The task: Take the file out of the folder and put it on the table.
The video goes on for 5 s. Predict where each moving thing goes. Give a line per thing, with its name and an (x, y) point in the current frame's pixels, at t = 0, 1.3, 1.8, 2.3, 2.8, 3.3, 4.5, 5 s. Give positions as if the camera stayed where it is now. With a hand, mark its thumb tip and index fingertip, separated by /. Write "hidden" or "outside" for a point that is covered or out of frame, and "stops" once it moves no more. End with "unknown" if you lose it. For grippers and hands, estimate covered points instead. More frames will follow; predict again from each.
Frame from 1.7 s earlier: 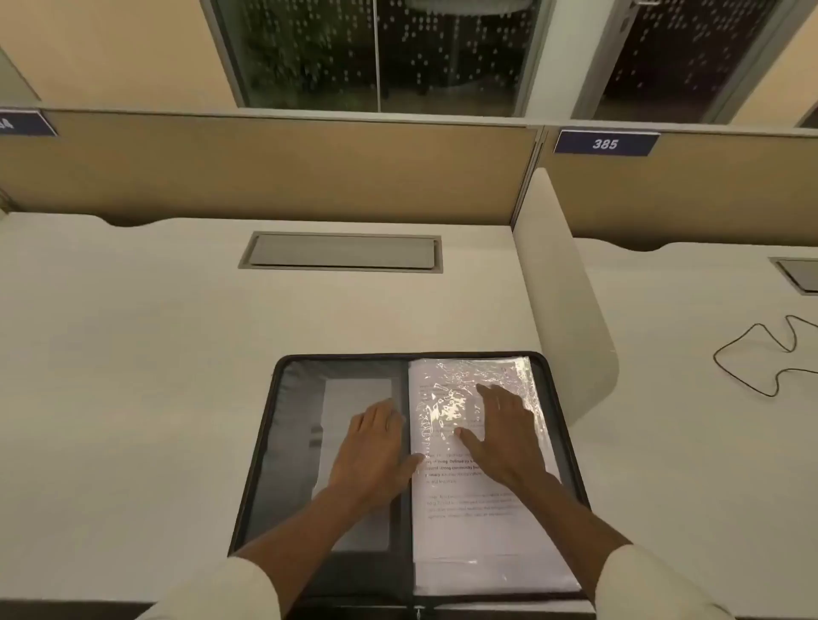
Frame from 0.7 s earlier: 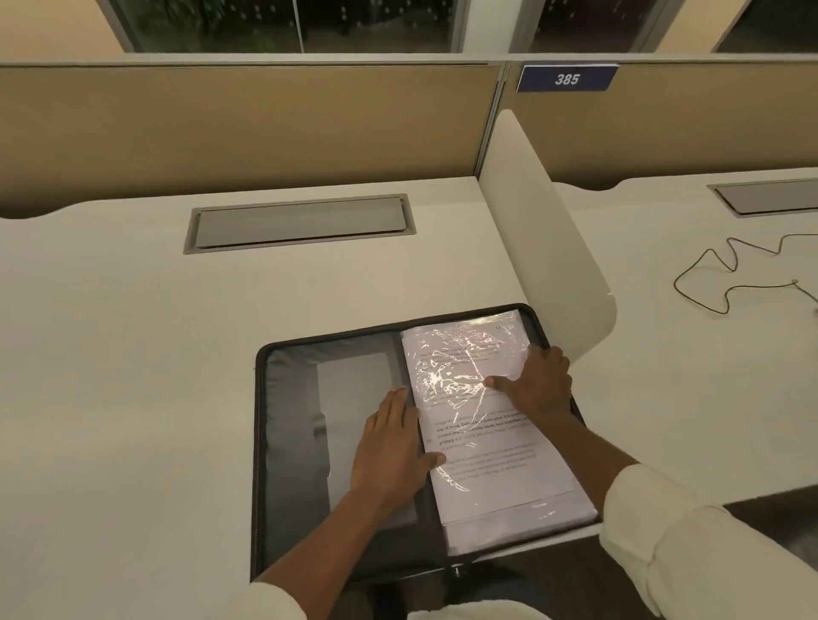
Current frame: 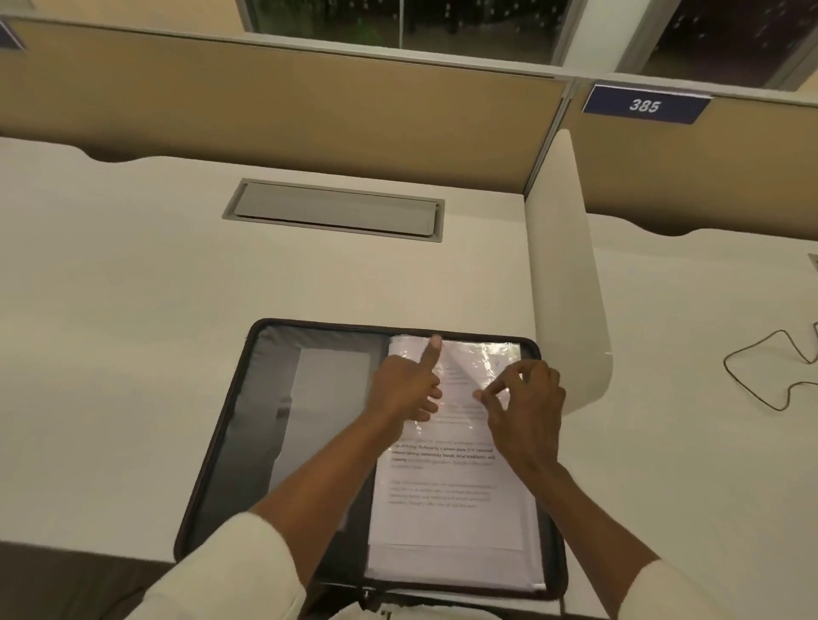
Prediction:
printed paper sheet: (455, 454) (462, 458) (459, 400) (452, 293) (376, 227) (186, 279) (147, 393) (137, 395)
left hand: (441, 336)/(438, 386) (459, 341)/(463, 380) (467, 460)/(410, 388) (465, 462)/(413, 392) (334, 308)/(279, 289) (115, 287)/(120, 295) (101, 382)/(47, 363) (289, 385)/(277, 380)
right hand: (481, 394)/(494, 394) (446, 357)/(456, 343) (451, 318)/(465, 300) (445, 213)/(452, 207) (376, 140)/(384, 130) (231, 194)/(245, 176) (176, 368)/(214, 339) (323, 374)/(328, 361)

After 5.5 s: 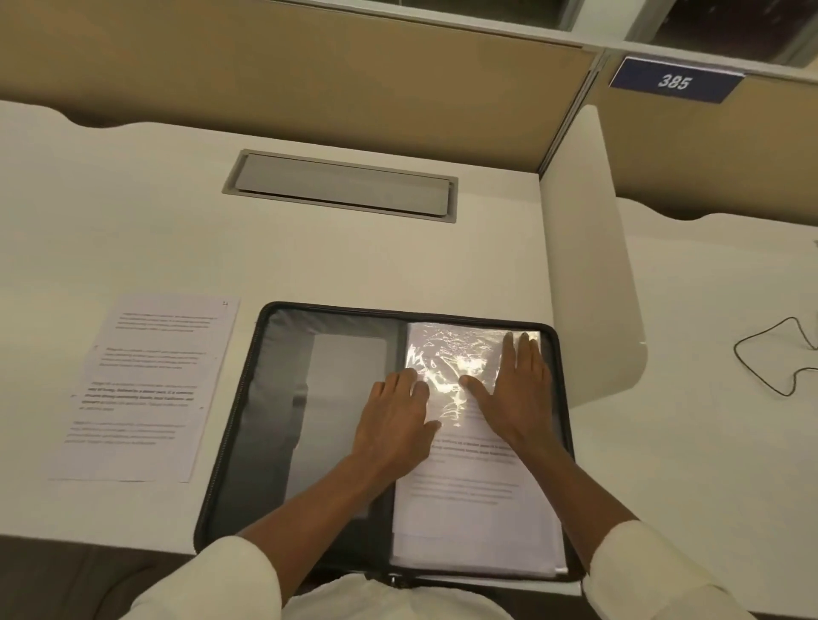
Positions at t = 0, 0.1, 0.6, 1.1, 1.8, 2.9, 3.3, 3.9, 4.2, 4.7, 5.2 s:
printed paper sheet: hidden hidden hidden (523, 457) (523, 457) (523, 457) (504, 454) (494, 450) (493, 424) (493, 342) (496, 270)
clear plastic sleeve: (476, 445) (476, 445) (481, 445) (454, 452) (334, 436) (320, 427) stops
clear plastic sleeve: hidden hidden hidden (507, 456) (507, 456) (486, 449) (483, 449) stops
left hand: (441, 416)/(427, 388) (444, 417)/(428, 387) (510, 413)/(467, 386) (429, 391)/(434, 383) (291, 376)/(283, 380) (470, 359)/(479, 366) (465, 356)/(476, 367) (491, 387)/(458, 381) (500, 441)/(447, 383) (500, 448)/(453, 395) (498, 450)/(454, 400)
right hand: (466, 373)/(514, 336) (473, 379)/(516, 341) (487, 387)/(528, 344) (501, 343)/(497, 344) (497, 372)/(514, 352) (482, 362)/(488, 334) (468, 335)/(475, 348) (480, 360)/(489, 335) (486, 341)/(496, 324) (486, 260)/(499, 250) (506, 178)/(518, 170)

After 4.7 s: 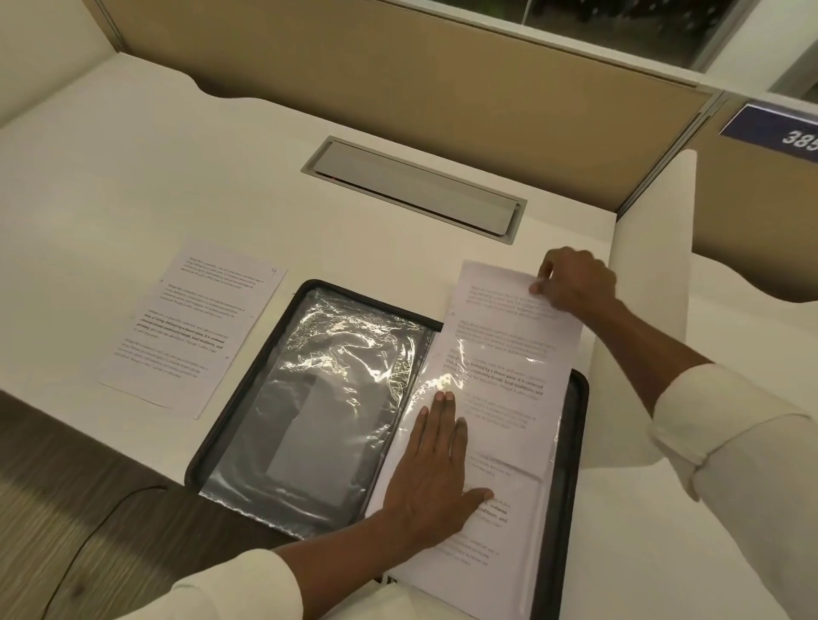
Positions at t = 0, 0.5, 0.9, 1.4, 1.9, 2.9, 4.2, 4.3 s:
printed paper sheet: (505, 371) (515, 294) (482, 269) (315, 261) (191, 272) (183, 314) (189, 322) (189, 322)
left hand: (490, 485)/(457, 415) (487, 485)/(457, 421) (464, 403)/(432, 368) (302, 292)/(300, 278) (168, 285)/(166, 285) (152, 318)/(133, 315) (366, 398)/(362, 388) (387, 411)/(385, 399)
right hand: (529, 288)/(545, 281) (563, 206)/(578, 200) (538, 174)/(558, 170) (413, 171)/(426, 167) (274, 285)/(284, 283) (232, 320)/(257, 301) (402, 399)/(419, 384) (424, 414)/(448, 398)

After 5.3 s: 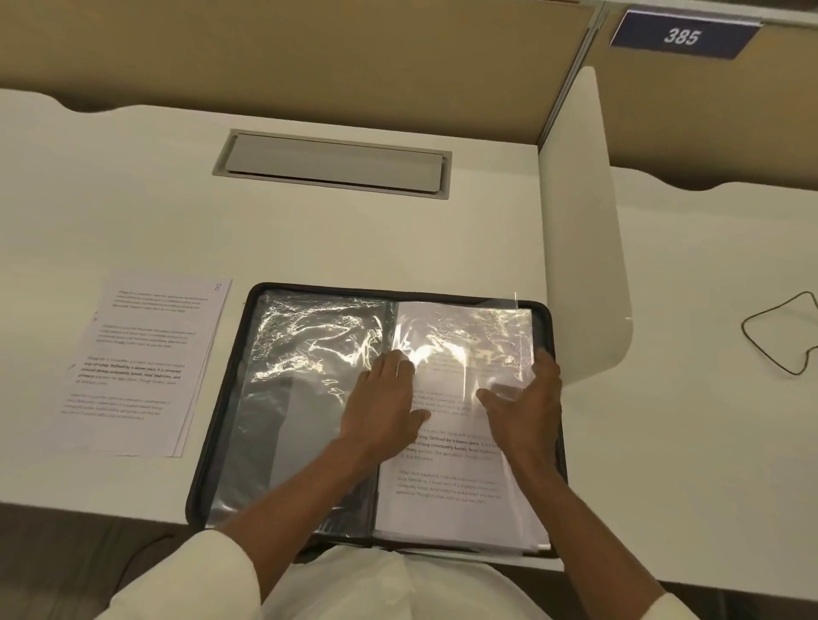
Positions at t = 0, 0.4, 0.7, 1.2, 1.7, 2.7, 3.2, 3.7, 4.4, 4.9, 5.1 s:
printed paper sheet: hidden (461, 425) (461, 425) (461, 425) (461, 425) (461, 425) (461, 425) (461, 425) (464, 423) (465, 419) (467, 401)
clear plastic sleeve: (463, 419) (415, 418) (349, 413) (308, 412) (315, 412) (307, 407) stops
left hand: (432, 408)/(412, 370) (474, 353)/(422, 356) (362, 348)/(360, 366) (291, 351)/(272, 356) (288, 361)/(240, 336) (443, 322)/(436, 346) (472, 324)/(457, 343) (443, 330)/(469, 359) (469, 357)/(445, 369) (468, 418)/(407, 360) (470, 419)/(408, 360)
right hand: (481, 390)/(533, 350) (432, 401)/(420, 381) (417, 400)/(417, 381) (480, 374)/(496, 340) (482, 361)/(502, 316) (433, 310)/(445, 303) (444, 329)/(436, 326) (449, 316)/(430, 321) (456, 338)/(457, 328) (460, 341)/(467, 327) (460, 320)/(471, 310)

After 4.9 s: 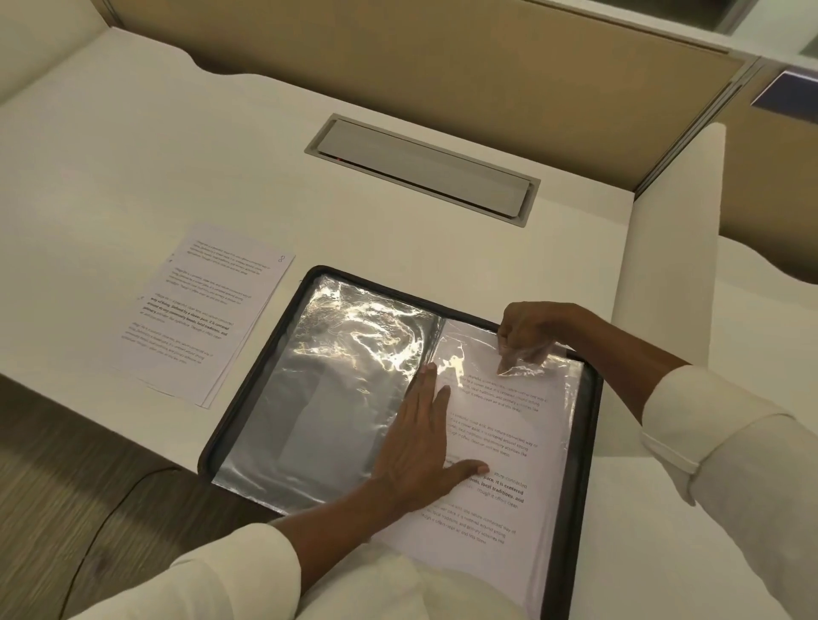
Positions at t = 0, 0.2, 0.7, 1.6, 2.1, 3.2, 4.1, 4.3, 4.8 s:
printed paper sheet: (486, 460) (492, 441) (507, 370) (530, 253) (425, 270) (185, 278) (181, 314) stops
left hand: (489, 459)/(441, 380) (490, 461)/(442, 380) (487, 464)/(445, 384) (460, 377)/(432, 350) (344, 192)/(336, 194) (112, 168)/(99, 168) (184, 226)/(175, 223) stops
right hand: (501, 376)/(511, 364) (506, 354)/(519, 347) (518, 285)/(534, 278) (554, 142)/(573, 135) (462, 169)/(470, 150) (266, 279)/(275, 266) (225, 336)/(248, 329) (227, 339)/(251, 327) (223, 331)/(248, 330)

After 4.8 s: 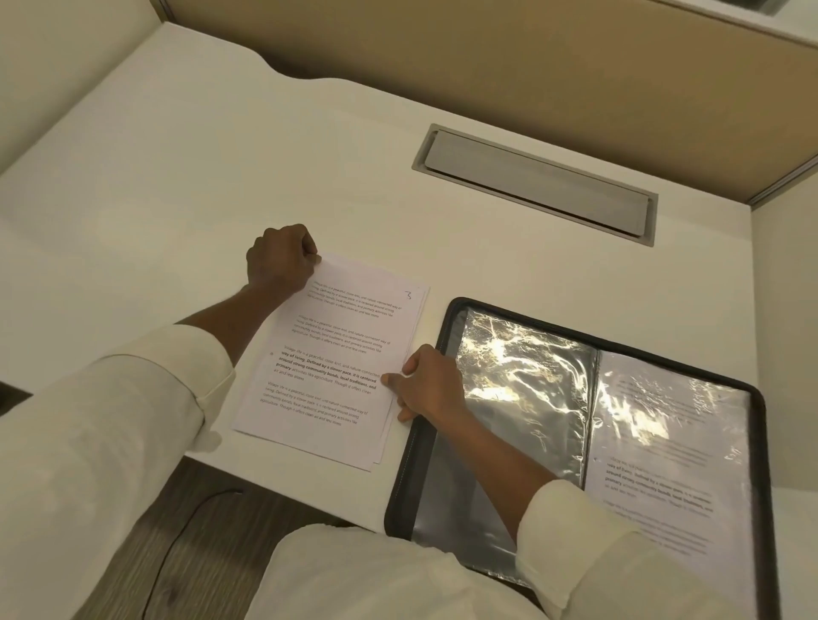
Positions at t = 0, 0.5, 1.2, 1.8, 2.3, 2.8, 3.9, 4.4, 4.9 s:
clear plastic sleeve: (671, 467) (671, 467) (671, 467) (728, 521) (811, 557) outside (572, 475) (632, 486) (632, 486)
left hand: (314, 260)/(311, 258) (387, 297)/(375, 275) (625, 478)/(607, 439) (651, 484)/(630, 438) (798, 560)/(716, 489) (801, 483)/(669, 451) (494, 408)/(465, 410) (607, 394)/(596, 409) (715, 372)/(691, 414)
right hand: (384, 377)/(408, 375) (433, 381)/(441, 389) (644, 461)/(694, 439) (683, 465)/(725, 430) (737, 488)/(715, 433) (768, 446)/(684, 424) (682, 435)/(712, 390) (702, 411)/(723, 404) (709, 382)/(704, 371)

